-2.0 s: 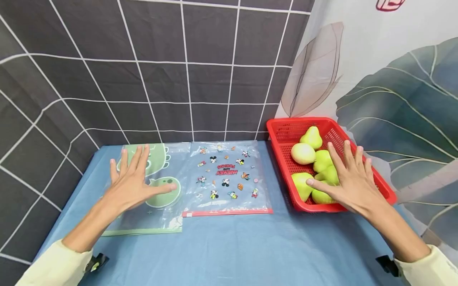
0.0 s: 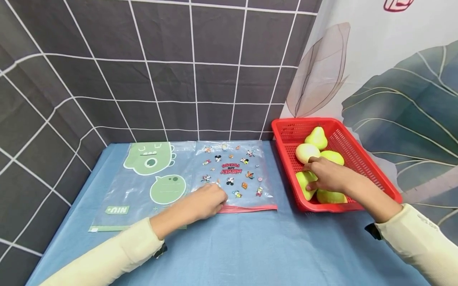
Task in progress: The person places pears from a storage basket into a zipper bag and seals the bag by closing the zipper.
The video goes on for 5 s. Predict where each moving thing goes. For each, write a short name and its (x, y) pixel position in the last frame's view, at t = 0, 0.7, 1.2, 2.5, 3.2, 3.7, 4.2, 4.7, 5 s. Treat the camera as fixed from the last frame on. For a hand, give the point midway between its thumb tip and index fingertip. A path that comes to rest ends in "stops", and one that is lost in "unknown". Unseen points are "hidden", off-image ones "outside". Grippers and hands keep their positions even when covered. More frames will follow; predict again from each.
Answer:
Mickey zipper bag with red seal: (232, 177) (232, 177) (231, 174) (229, 158) (231, 162) (229, 162) (231, 162) (234, 160) (235, 162)
green pear: (306, 184) (306, 185) (307, 185) (311, 174) (315, 163) (314, 151) (309, 131) (302, 105) (293, 93)
left hand: (224, 208) (227, 206) (230, 203) (239, 148) (240, 130) (240, 128) (239, 129) (241, 128) (243, 128)
right hand: (308, 183) (307, 183) (308, 184) (317, 172) (321, 161) (323, 150) (318, 131) (312, 108) (303, 95)

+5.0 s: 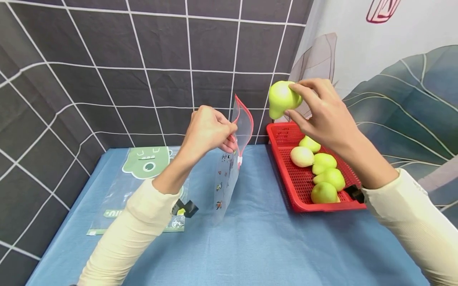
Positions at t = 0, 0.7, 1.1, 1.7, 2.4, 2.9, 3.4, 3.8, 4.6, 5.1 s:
Mickey zipper bag with red seal: (230, 163) (230, 165) (227, 161) (240, 156) (235, 155) (230, 156) stops
green pear: (283, 98) (254, 96) (249, 128) (236, 168) (229, 168) (224, 166) stops
left hand: (238, 131) (239, 130) (238, 126) (234, 125) (227, 124) (223, 122) (223, 122) (224, 121) (224, 123) (226, 124)
right hand: (293, 99) (264, 96) (263, 106) (272, 104) (283, 110) (296, 119) (310, 137) (324, 158) (335, 177) (335, 177)

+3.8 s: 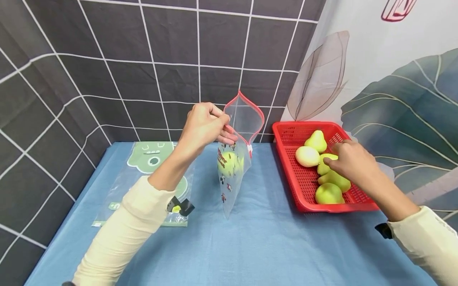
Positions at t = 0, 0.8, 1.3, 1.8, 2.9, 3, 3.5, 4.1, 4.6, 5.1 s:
green pear: (337, 181) (339, 182) (338, 182) (340, 183) (345, 153) (345, 149) (339, 122) (319, 93) (288, 87) (260, 107)
right hand: (331, 159) (342, 178) (341, 178) (342, 178) (351, 158) (351, 154) (344, 122) (322, 91) (290, 85) (261, 105)

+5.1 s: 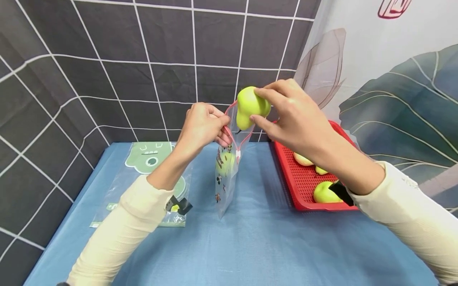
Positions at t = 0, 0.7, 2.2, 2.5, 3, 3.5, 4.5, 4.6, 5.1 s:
green pear: (225, 164) (224, 169) (223, 187) stops
green pear: (252, 106) (244, 144) (226, 161) stops
green pear: (326, 193) (326, 193) (326, 193) (326, 193) (326, 193) (326, 193) (328, 190) (329, 188) (326, 171)
right hand: (257, 104) (248, 122) (293, 125) (302, 134) (316, 158) unknown

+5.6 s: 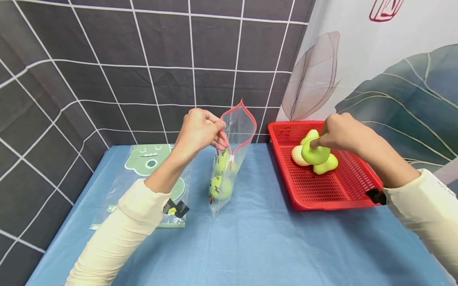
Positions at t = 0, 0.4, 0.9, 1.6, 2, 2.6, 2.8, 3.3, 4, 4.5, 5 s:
green pear: (220, 188) (221, 188) (221, 188) (221, 187) (220, 187) (220, 189) (220, 189) (220, 189) (231, 184) (233, 180) (234, 184)
green pear: (225, 163) (226, 163) (226, 164) (226, 163) (224, 163) hidden hidden hidden hidden (202, 179) (204, 186)
green pear: (316, 151) (300, 133) (275, 108) (242, 111) (239, 124) (220, 163) (220, 164) (220, 164) (223, 161) (216, 168) (218, 172)
left hand: (228, 127) (228, 128) (228, 127) (229, 126) (226, 125) (225, 126) (225, 126) (227, 123) (208, 112) (203, 127) (201, 136)
right hand: (321, 145) (306, 128) (282, 102) (248, 108) (242, 122) (243, 120) (246, 126) (234, 168) (253, 144) (266, 123) (265, 126)

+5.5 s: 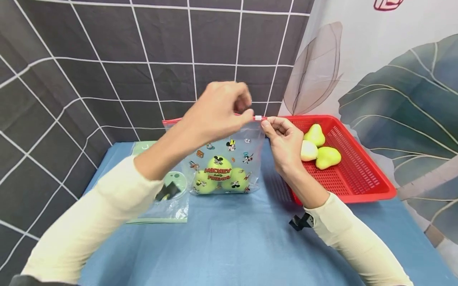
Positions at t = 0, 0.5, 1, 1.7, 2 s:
left hand: (249, 110) (263, 119) (260, 122) (225, 123) (205, 123)

